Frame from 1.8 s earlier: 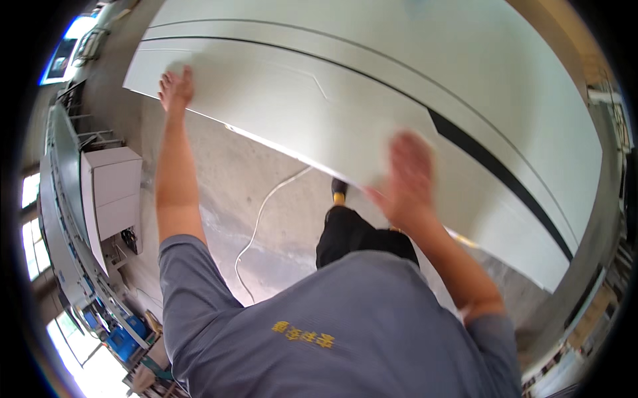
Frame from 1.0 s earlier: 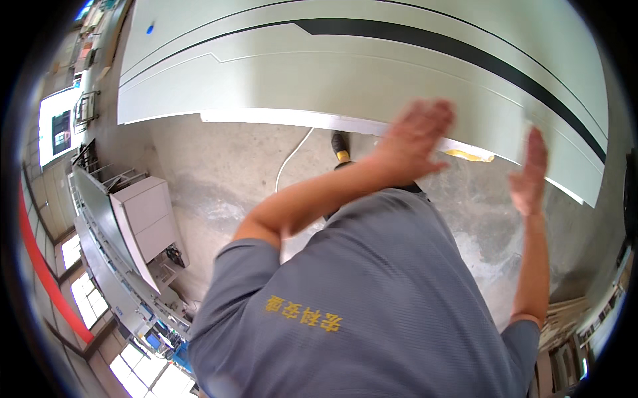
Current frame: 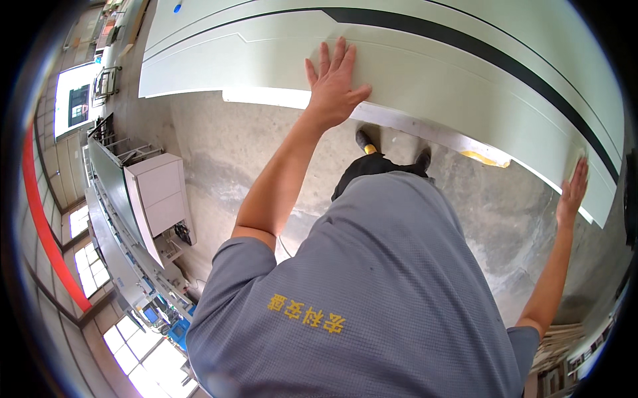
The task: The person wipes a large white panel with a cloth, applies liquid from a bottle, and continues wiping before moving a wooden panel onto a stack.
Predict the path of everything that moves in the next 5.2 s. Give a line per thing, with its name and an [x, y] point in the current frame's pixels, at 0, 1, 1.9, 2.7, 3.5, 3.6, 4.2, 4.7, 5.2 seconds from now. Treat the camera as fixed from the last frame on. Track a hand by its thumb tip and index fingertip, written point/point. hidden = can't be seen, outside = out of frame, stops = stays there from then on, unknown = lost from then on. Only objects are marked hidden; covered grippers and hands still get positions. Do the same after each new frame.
white cloth: [579, 158] [581, 157] hidden [594, 186] [537, 130] [583, 136] [589, 166] [566, 145] [529, 118]
left hand: [367, 87]/[352, 45] [378, 82]/[347, 40] [210, 65]/[193, 69] [524, 123]/[536, 99] [523, 120]/[526, 91] [522, 121]/[523, 90] [520, 119]/[524, 91] [524, 142]/[534, 113] [429, 95]/[416, 51]

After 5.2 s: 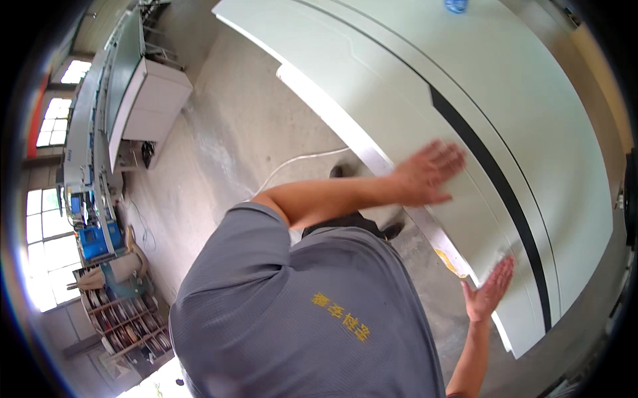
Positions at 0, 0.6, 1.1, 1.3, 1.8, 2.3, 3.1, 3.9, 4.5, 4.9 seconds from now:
white cloth: [505, 255] [481, 223] [455, 193] [443, 181] hidden hidden [494, 190] [477, 148] [330, 18] outside
left hand: [448, 197]/[463, 160] [240, 92]/[233, 92] [291, 124]/[281, 119] [373, 137]/[342, 116] [306, 67]/[289, 64] [379, 169]/[393, 150] [364, 112]/[365, 68] [384, 69]/[378, 40] [219, 16]/[218, 17] [250, 100]/[252, 99]
right hand: [467, 279]/[505, 258] [287, 53]/[278, 34] [321, 110]/[307, 76] [424, 222]/[434, 187] [427, 207]/[420, 169] [267, 41]/[257, 29] [486, 205]/[502, 181] [460, 165]/[485, 145] [344, 47]/[365, 26] [265, 1]/outside

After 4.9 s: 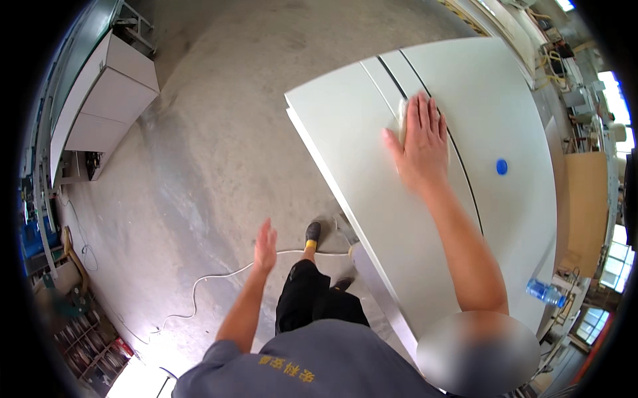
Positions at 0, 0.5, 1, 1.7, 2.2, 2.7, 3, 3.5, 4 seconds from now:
white cloth: [404, 117] [296, 80] [366, 162] [438, 268] [440, 261] [417, 223] [422, 235] [430, 252] [463, 371]
left hand: [271, 233]/[267, 220] [280, 227]/[276, 212] [284, 115]/[279, 88] [402, 80]/[383, 50] [354, 117]/[350, 77] [284, 74]/[287, 75] [251, 115]/[261, 106] [394, 155]/[390, 112] [463, 337]/[479, 316]
right hand: [387, 132]/[417, 99] [294, 104]/[307, 60] [329, 203]/[349, 150] [426, 282]/[449, 253] [428, 277]/[450, 249] [402, 244]/[428, 207] [305, 107]/[317, 68] [402, 273]/[437, 248] [464, 371]/[467, 375]

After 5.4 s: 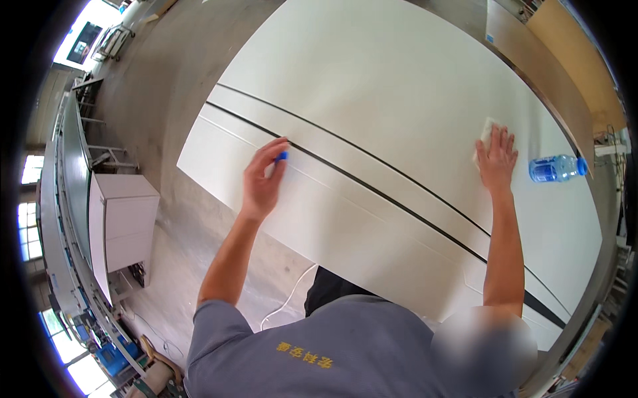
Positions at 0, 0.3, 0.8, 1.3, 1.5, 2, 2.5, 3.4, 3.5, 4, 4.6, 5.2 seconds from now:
white cloth: [486, 135] [507, 164] [530, 206] [544, 238] [547, 248] hidden hidden [358, 67] [400, 71] [576, 212] [538, 168] [405, 84]
plastic bottle with blue label: [555, 169] [555, 169] [555, 169] [556, 174] [560, 161] [347, 166] [317, 226] [248, 293] [258, 298] [474, 282] [459, 297] [359, 321]
blue bottle cap: [282, 155] [264, 170] hidden hidden hidden [353, 200] [269, 297] [220, 348] [237, 353] [346, 372] [483, 350] hidden
left hand: [283, 156]/[285, 144] [270, 168]/[271, 163] [381, 107]/[388, 88] [570, 167]/[570, 148] [570, 141]/[572, 118] [352, 156]/[342, 90] [312, 290]/[208, 251] [234, 331]/[184, 320] [240, 334]/[190, 325] [508, 333]/[494, 332] [490, 330]/[458, 331] [402, 378]/[332, 380]
right hand: [477, 142]/[494, 124] [312, 65]/[330, 42] [332, 119]/[344, 90] [457, 194]/[482, 170] [539, 252]/[550, 246] [488, 128]/[505, 116] [533, 171]/[542, 163] [342, 92]/[353, 63] [390, 89]/[401, 64] [568, 217]/[577, 215] [568, 191]/[575, 189] [401, 114]/[403, 79]

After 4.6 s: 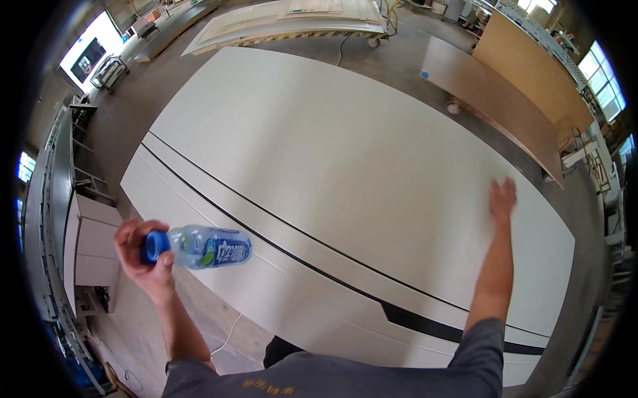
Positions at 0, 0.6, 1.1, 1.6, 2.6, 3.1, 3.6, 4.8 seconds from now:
white cloth: [397, 149] [231, 104] [525, 153] [566, 300] [552, 253] [524, 297] [469, 142] [420, 83]
plastic bottle with blue label: [202, 248] [150, 257] [250, 313] [430, 356] outside outside outside [555, 280]
left hand: [172, 255]/[132, 219] [114, 262]/[96, 246] [190, 387]/[113, 297] outside outside outside outside unknown
right hand: [492, 184]/[506, 180] [225, 126]/[234, 102] [506, 161]/[518, 152] [561, 295]/[568, 297] [540, 259]/[553, 248] [509, 327]/[524, 297] [462, 166]/[469, 138] [427, 101]/[413, 71]

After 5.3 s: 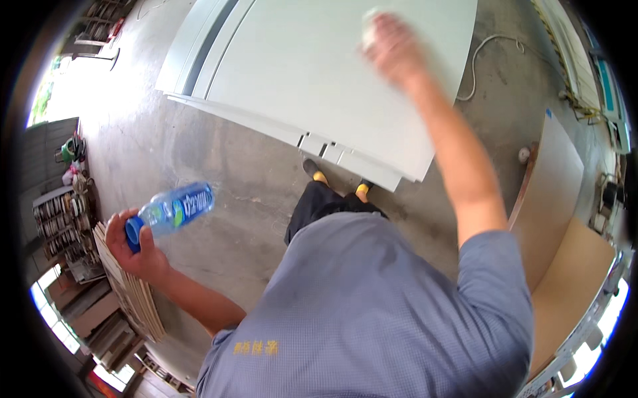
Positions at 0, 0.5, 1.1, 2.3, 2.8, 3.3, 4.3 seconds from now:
white cloth: [372, 28] [379, 115] [393, 147] [291, 134] [326, 86] outside outside
plastic bottle with blue label: [173, 211] [181, 232] [182, 229] [225, 217] [263, 189] [298, 46] outside
blue bottle cap: hidden hidden hidden [195, 262] [210, 244] [237, 71] hidden
left hand: [143, 227]/[116, 216] [149, 262]/[125, 252] [156, 250]/[133, 243] [202, 238]/[175, 239] [224, 203]/[181, 202] [269, 48]/[217, 41] outside
right hand: [361, 46]/[378, 17] [376, 152]/[378, 102] [390, 188]/[392, 136] [302, 176]/[288, 133] [332, 123]/[319, 80] [379, 15]/outside outside

